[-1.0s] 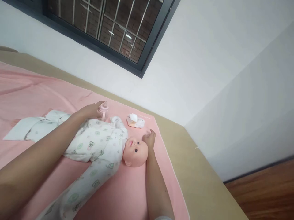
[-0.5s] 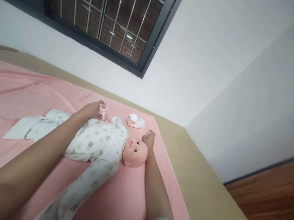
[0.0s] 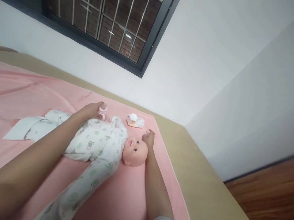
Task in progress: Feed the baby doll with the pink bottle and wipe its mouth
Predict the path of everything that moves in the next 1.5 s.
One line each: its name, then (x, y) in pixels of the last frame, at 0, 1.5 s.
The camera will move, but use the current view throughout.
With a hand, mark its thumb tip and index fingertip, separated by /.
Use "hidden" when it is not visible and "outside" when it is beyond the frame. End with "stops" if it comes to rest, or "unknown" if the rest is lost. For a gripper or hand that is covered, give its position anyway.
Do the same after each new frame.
pink baby bottle: (103, 112) (129, 119)
clear bottle cap: (147, 133) (142, 119)
left hand: (100, 117)/(105, 107) (129, 127)/(134, 113)
right hand: (145, 137)/(148, 130) (131, 124)/(141, 112)

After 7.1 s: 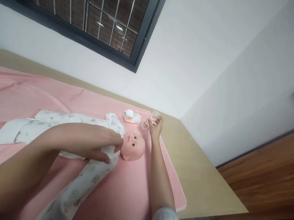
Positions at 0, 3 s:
pink baby bottle: (148, 123) (89, 106)
clear bottle cap: (155, 117) (146, 131)
right hand: (150, 120)/(158, 116) (144, 131)/(151, 128)

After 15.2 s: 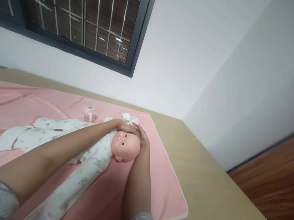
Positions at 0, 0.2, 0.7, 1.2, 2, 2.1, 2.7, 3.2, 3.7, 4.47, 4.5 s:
white tissue: (126, 116) (126, 116) (126, 116) (126, 116) (122, 118) (120, 120) (113, 129) (117, 141) (119, 137) stops
right hand: (137, 124)/(132, 123) (140, 124)/(135, 123) (141, 124)/(135, 122) (136, 123)/(132, 122) (133, 121)/(130, 120) (132, 121)/(127, 121) (136, 120)/(126, 118) (130, 129)/(127, 126) stops

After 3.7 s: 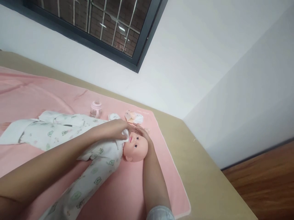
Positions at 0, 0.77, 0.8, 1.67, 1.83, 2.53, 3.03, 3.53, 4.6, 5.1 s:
left hand: (124, 137)/(129, 139) (127, 134)/(129, 136) (127, 134)/(128, 136) (129, 134)/(131, 134) (129, 134)/(131, 134) (130, 136)/(133, 137) (130, 134)/(132, 136) (127, 139)/(129, 141) (128, 135)/(129, 137) (128, 134)/(129, 136)

